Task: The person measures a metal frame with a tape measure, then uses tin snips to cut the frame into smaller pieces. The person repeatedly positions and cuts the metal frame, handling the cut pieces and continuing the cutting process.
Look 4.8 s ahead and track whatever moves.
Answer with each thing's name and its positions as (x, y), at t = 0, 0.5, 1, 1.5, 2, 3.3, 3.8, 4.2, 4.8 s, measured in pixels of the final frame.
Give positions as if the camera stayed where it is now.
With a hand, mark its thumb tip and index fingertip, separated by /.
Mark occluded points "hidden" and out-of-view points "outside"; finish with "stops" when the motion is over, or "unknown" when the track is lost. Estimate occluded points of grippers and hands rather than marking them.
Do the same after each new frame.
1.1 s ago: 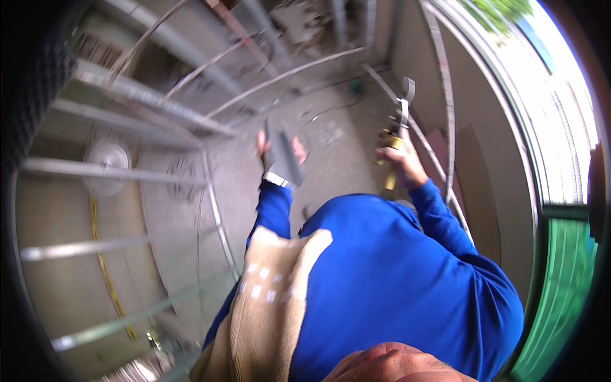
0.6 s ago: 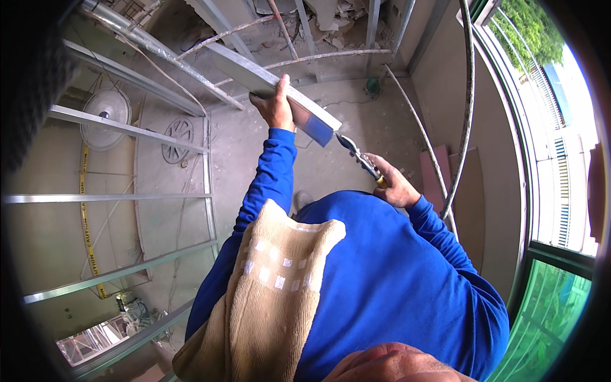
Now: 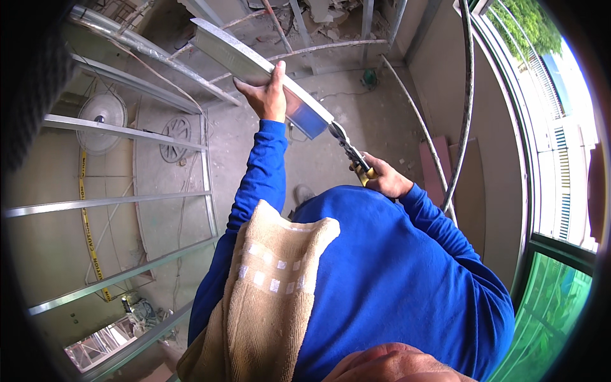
yellow-handled tin snips: (352, 153) (347, 152) (345, 152) (344, 150) (340, 149) (342, 153) stops
left hand: (283, 63)/(237, 71) (289, 66)/(238, 77) (283, 68)/(238, 79) (300, 93)/(289, 99) (297, 89)/(276, 93) (308, 99)/(280, 103) (308, 96)/(285, 102) (309, 99)/(285, 106) (309, 102)/(276, 108)
right hand: (368, 186)/(352, 165) (362, 185)/(346, 157) (360, 183)/(343, 150) (358, 178)/(342, 145) (356, 178)/(339, 147) (355, 184)/(343, 167) (354, 182)/(351, 165) (353, 184)/(350, 168) (352, 185)/(348, 161)

